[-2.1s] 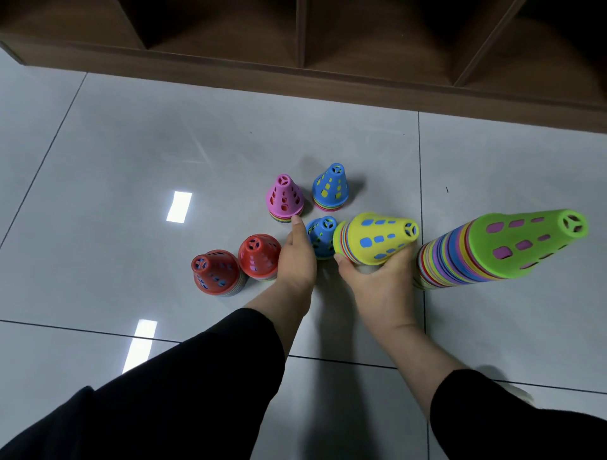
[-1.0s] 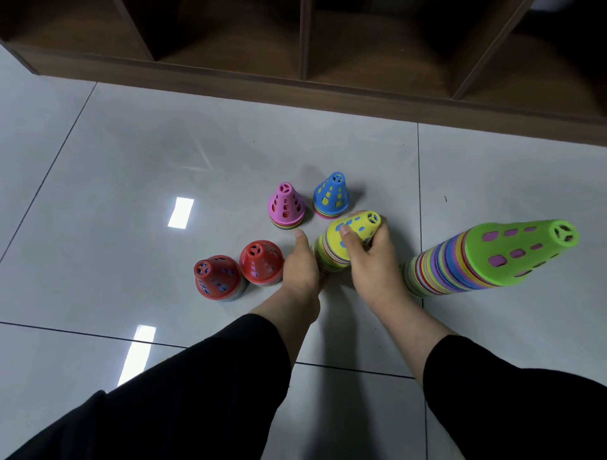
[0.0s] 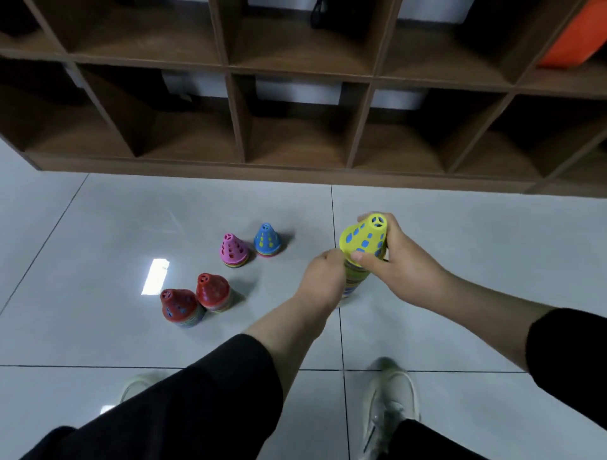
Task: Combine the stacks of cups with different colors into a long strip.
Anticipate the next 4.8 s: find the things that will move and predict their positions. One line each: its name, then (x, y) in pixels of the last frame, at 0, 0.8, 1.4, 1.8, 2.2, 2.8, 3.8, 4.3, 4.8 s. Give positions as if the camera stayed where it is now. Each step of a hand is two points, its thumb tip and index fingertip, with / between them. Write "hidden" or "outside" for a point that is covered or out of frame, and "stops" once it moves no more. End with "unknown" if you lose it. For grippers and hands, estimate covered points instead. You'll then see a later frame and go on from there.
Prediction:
yellow-topped cup stack: (363, 241) (342, 241) hidden hidden hidden hidden hidden hidden hidden
red-topped cup stack with pink holes: (213, 291) (213, 291) (217, 288) (227, 285) (215, 272) (182, 274) (183, 311) stops
pink-topped cup stack: (234, 250) (234, 250) (234, 250) (234, 250) (234, 250) (234, 250) (234, 251) (234, 244) (180, 225)
left hand: (342, 255)/(357, 266) (131, 237)/(132, 230) (191, 253)/(195, 270) (210, 261)/(211, 279) (181, 257)/(190, 265) (125, 272)/(145, 273) (198, 250)/(206, 256) (204, 240)/(209, 242) (122, 233)/(150, 234)
right hand: (354, 253)/(361, 222) (186, 279)/(195, 249) (199, 300)/(208, 276) (200, 287)/(214, 267) (194, 279)/(200, 257) (140, 285)/(148, 254) (221, 247)/(231, 234) (224, 231)/(233, 229) (140, 209)/(152, 203)

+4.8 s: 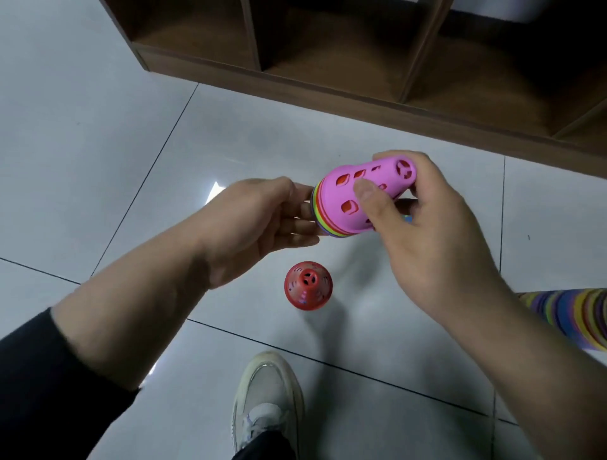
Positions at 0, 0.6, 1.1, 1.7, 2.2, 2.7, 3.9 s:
red-topped cup stack with pink holes: (308, 285) (308, 285) (308, 285) (308, 285) (308, 285) (308, 285) (441, 166)
red-topped cup stack with blue holes: (308, 291) (308, 291) (308, 291) (308, 291) (308, 291) (308, 291) (397, 208)
pink-topped cup stack: (358, 196) (312, 280) (306, 291) (306, 291) (306, 291) (306, 291) (509, 122)
blue-topped cup stack with yellow holes: (417, 222) (417, 222) (417, 222) (409, 218) (398, 178) (301, 298) outside
left hand: (294, 199)/(328, 207) (262, 291)/(292, 264) (339, 205)/(351, 201) (386, 218)/(394, 226) (337, 171)/(360, 178) (255, 303)/(278, 259) (370, 203)/(391, 220)
right hand: (362, 180)/(369, 167) (301, 297)/(320, 250) (417, 224)/(442, 200) (398, 218)/(406, 210) (377, 184)/(396, 160) (276, 306)/(298, 272) outside

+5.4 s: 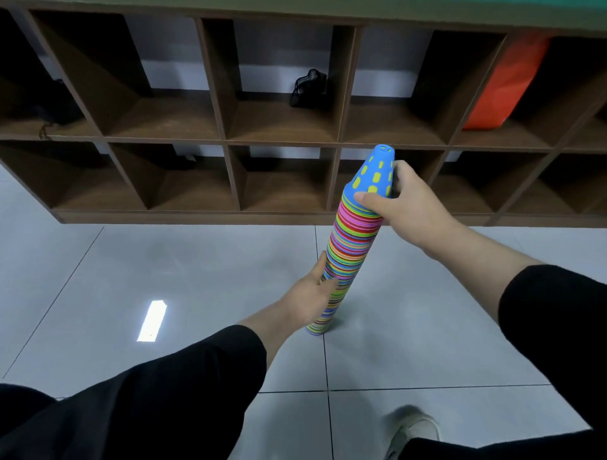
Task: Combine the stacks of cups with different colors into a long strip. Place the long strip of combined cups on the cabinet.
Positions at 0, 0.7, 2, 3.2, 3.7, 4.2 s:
yellow-topped cup stack: (337, 286) (385, 268) (353, 222) outside outside outside
short blue-topped cup stack: hidden (371, 278) (335, 230) outside outside outside
tall green-topped cup stack: (324, 316) (343, 300) (285, 252) outside outside outside
red-topped cup stack with pink holes: (348, 249) (425, 233) (417, 192) outside outside outside
red-topped cup stack with blue holes: (341, 269) (404, 252) (385, 207) outside outside outside
pink-topped cup stack: (356, 227) (444, 214) (443, 183) outside outside outside
blue-topped cup stack with yellow holes: (371, 182) (475, 186) (472, 168) outside outside outside
left hand: (337, 278)/(335, 248) (322, 308)/(316, 317) (249, 256)/(249, 249) outside unknown
right hand: (355, 194)/(371, 177) (463, 192)/(465, 184) (469, 160)/(454, 169) outside outside outside

